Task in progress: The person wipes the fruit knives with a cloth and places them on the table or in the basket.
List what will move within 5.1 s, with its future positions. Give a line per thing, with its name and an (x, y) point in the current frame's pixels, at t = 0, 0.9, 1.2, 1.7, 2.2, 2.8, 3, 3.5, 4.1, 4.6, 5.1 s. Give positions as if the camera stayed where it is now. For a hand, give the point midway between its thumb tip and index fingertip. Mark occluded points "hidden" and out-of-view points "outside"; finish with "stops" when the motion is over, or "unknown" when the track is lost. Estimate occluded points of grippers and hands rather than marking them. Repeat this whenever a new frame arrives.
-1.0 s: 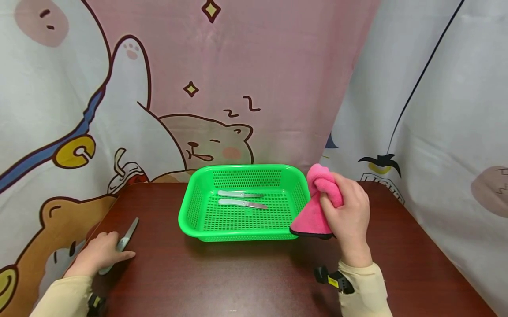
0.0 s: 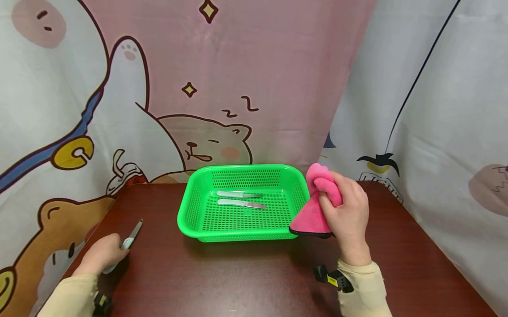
fruit knife with pale handle: (126, 245) (136, 222) (143, 208) (160, 192) (185, 184) (219, 189) (225, 192) (234, 195) (250, 202) (252, 206) (253, 210)
pink cloth: (317, 203) (319, 203) (319, 203) (317, 202) (315, 203) (312, 203) (311, 203) (297, 209) (265, 225) (268, 221) (286, 211)
left hand: (128, 253) (135, 229) (144, 215) (164, 197) (189, 190) (224, 195) (232, 198) (241, 203) (255, 211) (256, 214) (259, 217)
right hand: (331, 182) (333, 183) (333, 183) (332, 182) (329, 182) (326, 183) (324, 183) (307, 192) (271, 209) (274, 206) (294, 195)

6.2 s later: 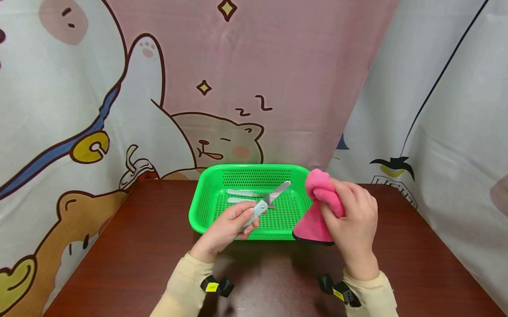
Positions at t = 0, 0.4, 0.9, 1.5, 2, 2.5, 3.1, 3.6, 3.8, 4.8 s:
pink cloth: (319, 209) (304, 213) (283, 220) (285, 220) (300, 214) (306, 213) (308, 211) (290, 218) (285, 221) (285, 221)
right hand: (333, 190) (313, 197) (290, 206) (293, 205) (309, 197) (314, 195) (318, 193) (300, 203) (292, 206) (292, 207)

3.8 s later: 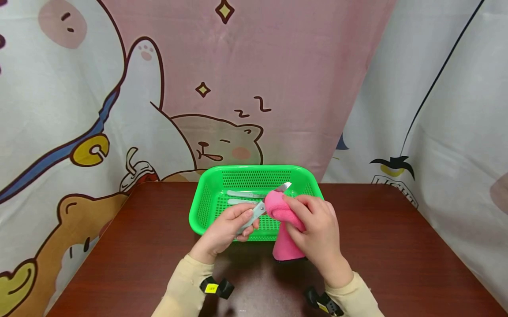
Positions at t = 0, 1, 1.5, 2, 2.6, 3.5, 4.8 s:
fruit knife with pale handle: (260, 209) (262, 210) (263, 211) (262, 211) (261, 210) (252, 198) (253, 196)
pink cloth: (284, 222) (284, 222) (297, 215) (303, 214) (309, 211) (315, 210) (303, 213)
left hand: (264, 218) (266, 219) (267, 217) (268, 217) (266, 217) (257, 205) (255, 197)
right hand: (292, 207) (292, 207) (305, 200) (312, 197) (319, 194) (326, 191) (312, 197)

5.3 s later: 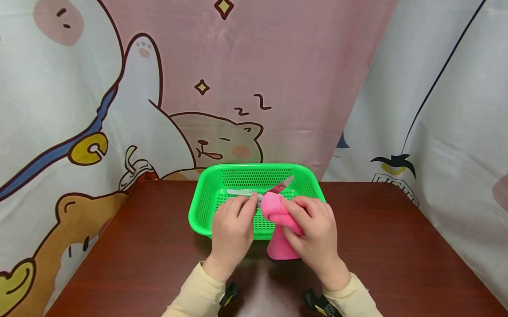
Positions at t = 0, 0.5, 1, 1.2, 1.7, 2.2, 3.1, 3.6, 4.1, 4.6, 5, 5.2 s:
pink cloth: (279, 223) (280, 222) (297, 214) (304, 211) (313, 209) (306, 212) (282, 223) (298, 215) (305, 213) (306, 211) (290, 219) (284, 221)
right hand: (289, 210) (289, 208) (306, 197) (316, 194) (327, 189) (315, 196) (290, 206) (307, 198) (314, 195) (317, 195) (298, 204) (293, 206)

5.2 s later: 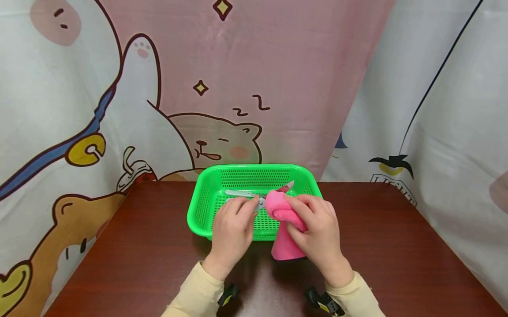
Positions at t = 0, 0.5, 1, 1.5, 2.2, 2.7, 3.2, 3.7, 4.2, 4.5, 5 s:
fruit knife with pale handle: (261, 203) (261, 204) (262, 205) (263, 206) (265, 206) (264, 207) (264, 207) (261, 208) (253, 206) (252, 203) (255, 195)
pink cloth: (283, 222) (280, 224) (285, 220) (292, 218) (301, 215) (309, 210) (326, 207) (340, 202) stops
left hand: (264, 204) (265, 206) (266, 207) (266, 207) (267, 206) (268, 207) (268, 209) (265, 210) (256, 210) (256, 209) (259, 198)
right hand: (292, 207) (287, 209) (292, 205) (300, 201) (310, 197) (322, 193) (341, 186) (355, 183) (359, 182) stops

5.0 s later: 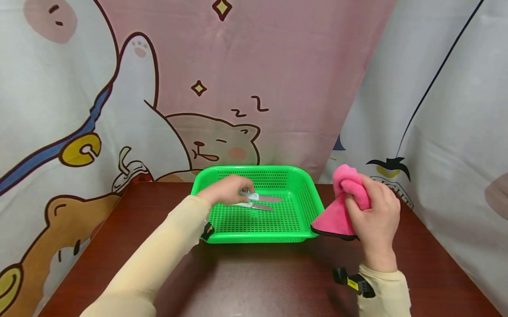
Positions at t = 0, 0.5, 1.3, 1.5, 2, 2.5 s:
fruit knife with pale handle: (253, 196) (251, 190) (249, 206) (248, 208) (247, 216) (246, 216)
pink cloth: (342, 204) (345, 203) (348, 207) (356, 207) (361, 206) (353, 212)
left hand: (257, 200) (255, 192) (253, 208) (251, 209) (248, 210) (248, 192)
right hand: (359, 185) (365, 183) (367, 189) (374, 189) (374, 191) (361, 195)

